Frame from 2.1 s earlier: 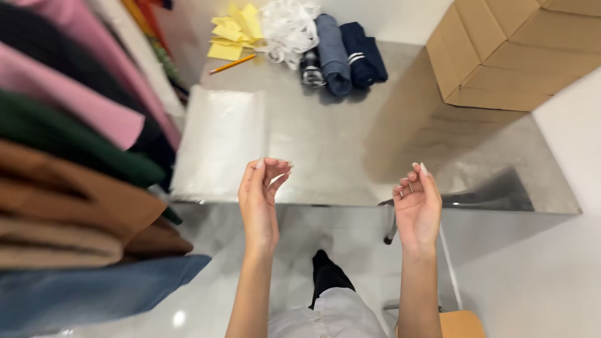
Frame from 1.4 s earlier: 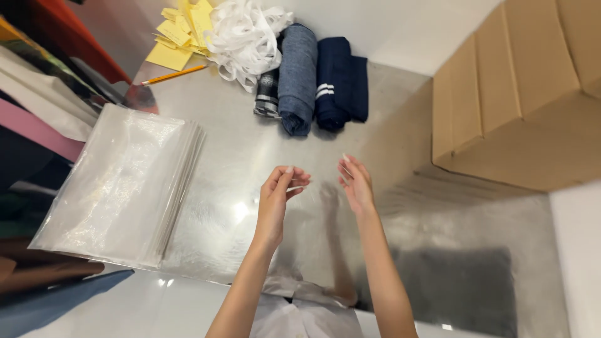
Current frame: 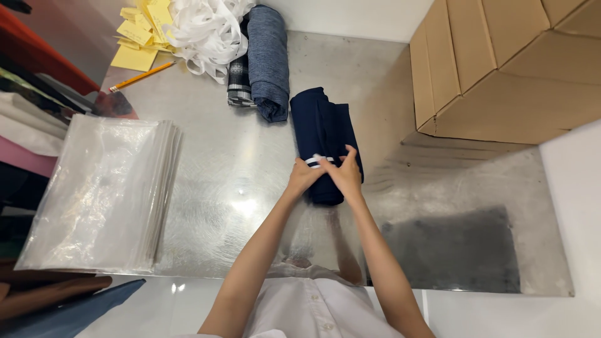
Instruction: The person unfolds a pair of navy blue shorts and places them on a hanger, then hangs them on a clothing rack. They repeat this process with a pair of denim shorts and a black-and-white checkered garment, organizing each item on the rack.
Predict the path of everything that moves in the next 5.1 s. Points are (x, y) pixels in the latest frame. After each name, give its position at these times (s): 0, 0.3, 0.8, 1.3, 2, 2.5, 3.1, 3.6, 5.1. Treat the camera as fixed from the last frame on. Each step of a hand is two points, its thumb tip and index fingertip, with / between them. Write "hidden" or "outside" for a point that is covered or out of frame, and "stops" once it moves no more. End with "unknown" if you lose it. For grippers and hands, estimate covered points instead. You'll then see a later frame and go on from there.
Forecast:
navy pants with white stripes: (322, 143) (320, 158) (329, 176) (315, 206) (335, 278) outside outside outside outside
left hand: (328, 163)/(303, 161) (312, 179)/(291, 175) (325, 187)/(307, 165) (283, 211)/(272, 187) (258, 286)/(234, 265) outside outside outside outside
right hand: (319, 159)/(348, 146) (356, 170)/(366, 170) (343, 182)/(350, 176) (416, 228)/(412, 223) (406, 337)/outside outside outside outside outside

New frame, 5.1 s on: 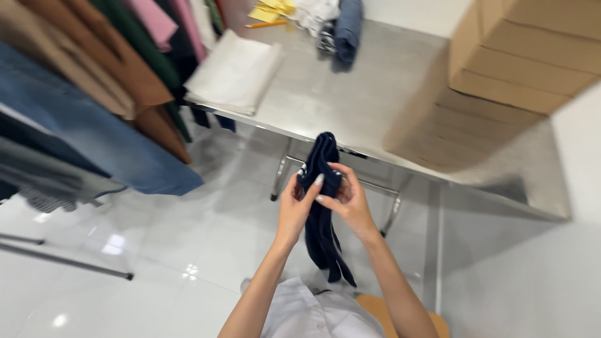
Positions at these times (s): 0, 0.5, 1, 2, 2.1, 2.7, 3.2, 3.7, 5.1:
navy pants with white stripes: (322, 202) (213, 193) (83, 192) (42, 185) (36, 183) (57, 174) (109, 186) (118, 204) (136, 199)
silver wire hanger: hidden outside outside outside outside outside (69, 105) (71, 114) (143, 154)
left hand: (322, 180)/(315, 171) (140, 164)/(147, 167) (56, 158)/(53, 146) (20, 146)/(20, 147) (10, 147)/(14, 150) (32, 138)/(34, 141) (103, 166)/(107, 154) (111, 188)/(123, 171) (80, 186)/(76, 173)
right hand: (316, 200)/(331, 164) (260, 143)/(281, 117) (107, 144)/(110, 138) outside outside (86, 78)/(94, 88) (130, 73)/(135, 107) (133, 85)/(142, 121) (176, 140)/(192, 154)

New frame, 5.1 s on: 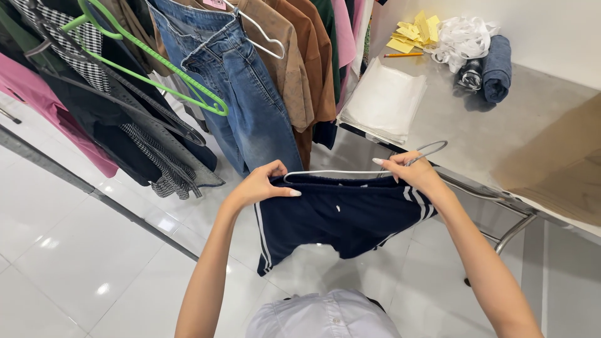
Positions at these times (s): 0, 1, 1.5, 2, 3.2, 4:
navy pants with white stripes: (338, 214) (336, 213) (320, 203) (304, 183) (225, 112) (291, 195)
silver wire hanger: (362, 174) (346, 178) (326, 160) (263, 113) outside outside
left hand: (295, 194)/(285, 180) (296, 157)/(292, 162) (271, 143)/(265, 152) (284, 141)/(264, 119) (241, 28)/(211, 31) (287, 103)/(278, 85)
right hand: (381, 164)/(395, 180) (356, 179)/(353, 162) (375, 185)/(377, 186) (320, 146)/(320, 151) (235, 51)/(234, 55) (350, 95)/(347, 92)

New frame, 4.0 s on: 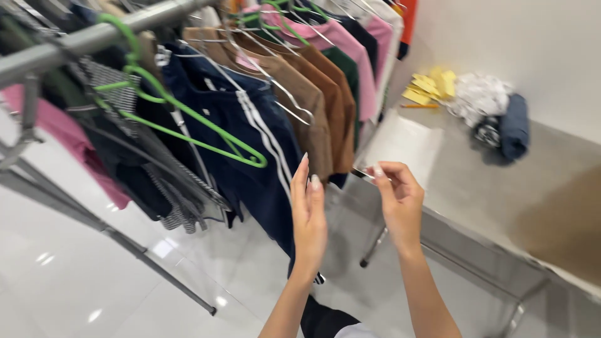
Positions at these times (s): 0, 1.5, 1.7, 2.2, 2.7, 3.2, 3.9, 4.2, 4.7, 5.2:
blue denim jeans: (515, 127) (515, 127) (515, 127) (515, 127) (504, 137) (539, 180) (598, 220) (582, 220) (592, 243) outside
left hand: (315, 183)/(305, 159) (577, 194)/(558, 202) (572, 161)/(557, 170) (530, 128)/(525, 136) (509, 161)/(502, 165) (546, 199)/(504, 194) (571, 224)/(541, 211) (560, 239)/(555, 209) (524, 198)/(524, 186) (582, 251)/(565, 216)
right hand: (377, 171)/(373, 167) outside (586, 200)/(581, 207) (506, 162)/(517, 164) (507, 173)/(498, 178) (537, 230)/(532, 235) outside (596, 248)/(600, 251) outside (593, 253)/outside

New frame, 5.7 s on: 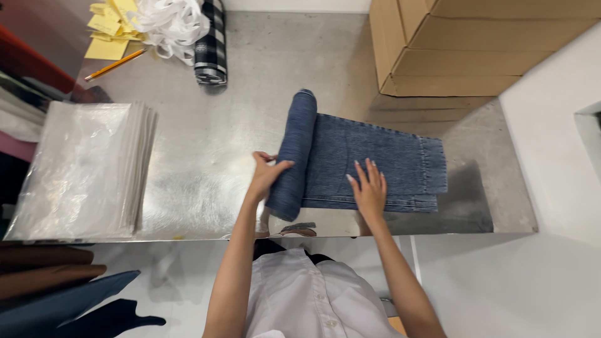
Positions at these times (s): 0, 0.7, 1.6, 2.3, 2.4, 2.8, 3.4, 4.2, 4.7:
blue denim jeans: (347, 163) (308, 158) (336, 161) (331, 165) (330, 167) (314, 169) (236, 241) outside outside
left hand: (295, 162)/(270, 156) (234, 167)/(207, 143) (269, 175)/(239, 148) (212, 181)/(188, 172) (239, 184)/(201, 168) (188, 179)/(185, 186) (192, 271)/(189, 258) outside outside
right hand: (350, 178)/(355, 163) (322, 171)/(322, 158) (376, 163)/(381, 154) (342, 162)/(342, 152) (331, 161)/(329, 153) (257, 184)/(256, 177) (205, 200)/(229, 171) outside outside

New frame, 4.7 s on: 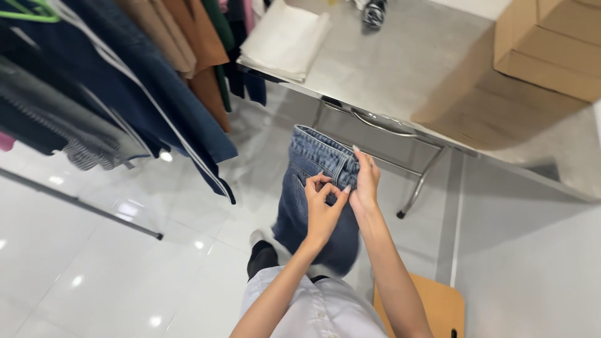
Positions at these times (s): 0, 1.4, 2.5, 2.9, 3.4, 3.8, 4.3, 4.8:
blue denim jeans: (317, 202) (127, 154) (93, 152) (62, 148) (30, 136) (33, 138) (58, 132) (122, 124)
green plastic hanger: (26, 9) (26, 9) (26, 9) (26, 9) (35, 21) (33, 12) outside (206, 5)
left hand: (350, 189)/(336, 201) (27, 154)/(22, 151) outside outside outside (7, 88)/outside (1, 88)/outside (19, 80)/(17, 74)
right hand: (356, 150)/(359, 165) (235, 87)/(243, 73) (131, 61)/(129, 61) (81, 44)/(67, 21) (19, 63)/(18, 47) (6, 64)/(26, 68) outside/(62, 17) (242, 53)/(234, 64)

